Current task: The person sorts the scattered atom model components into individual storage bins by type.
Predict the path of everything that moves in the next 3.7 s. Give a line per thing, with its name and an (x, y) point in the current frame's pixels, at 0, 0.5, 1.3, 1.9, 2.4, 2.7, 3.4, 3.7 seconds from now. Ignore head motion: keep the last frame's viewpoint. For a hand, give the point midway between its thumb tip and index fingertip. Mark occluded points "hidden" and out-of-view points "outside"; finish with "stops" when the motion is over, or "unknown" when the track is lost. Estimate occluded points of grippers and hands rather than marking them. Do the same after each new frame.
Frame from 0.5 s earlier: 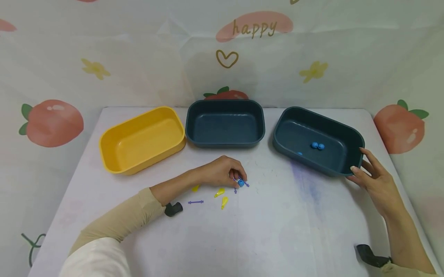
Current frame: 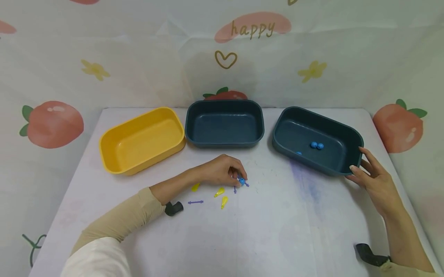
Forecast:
blue atom ball: (241, 181) (250, 174) (266, 160) (283, 146) (294, 139) (299, 137) (314, 134) (316, 135)
left hand: (242, 184) (249, 177) (267, 163) (284, 149) (295, 142) (300, 139) (317, 135) (317, 137)

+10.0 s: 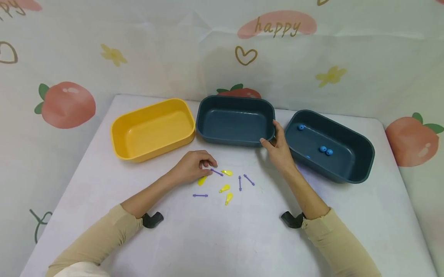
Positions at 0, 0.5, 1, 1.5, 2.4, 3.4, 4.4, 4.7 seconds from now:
purple connector stick: (217, 172) (217, 171) (217, 168) (220, 163) (231, 136) (239, 114) (240, 116) (241, 120)
left hand: (212, 171) (212, 172) (211, 169) (213, 166) (225, 136) (231, 115) (236, 115) (235, 117)

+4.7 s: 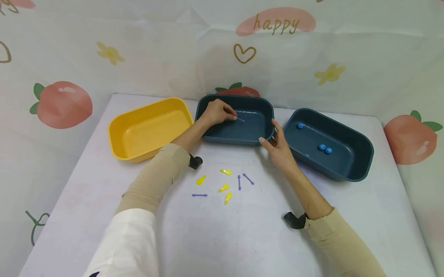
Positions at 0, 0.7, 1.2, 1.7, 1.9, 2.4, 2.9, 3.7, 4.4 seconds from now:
left hand: (234, 116) (233, 119) (233, 115) (232, 117) (231, 121) (224, 142) (212, 164) (194, 194) (196, 197)

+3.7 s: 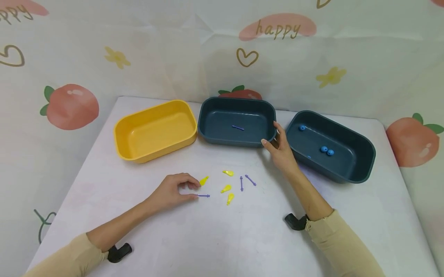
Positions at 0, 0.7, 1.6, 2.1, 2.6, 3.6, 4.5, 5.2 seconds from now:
purple connector stick: (203, 195) (203, 195) (208, 181) (217, 167) (221, 150) (230, 124) (238, 107) (243, 112)
left hand: (197, 194) (198, 198) (202, 185) (211, 171) (216, 153) (224, 125) (234, 106) (239, 110)

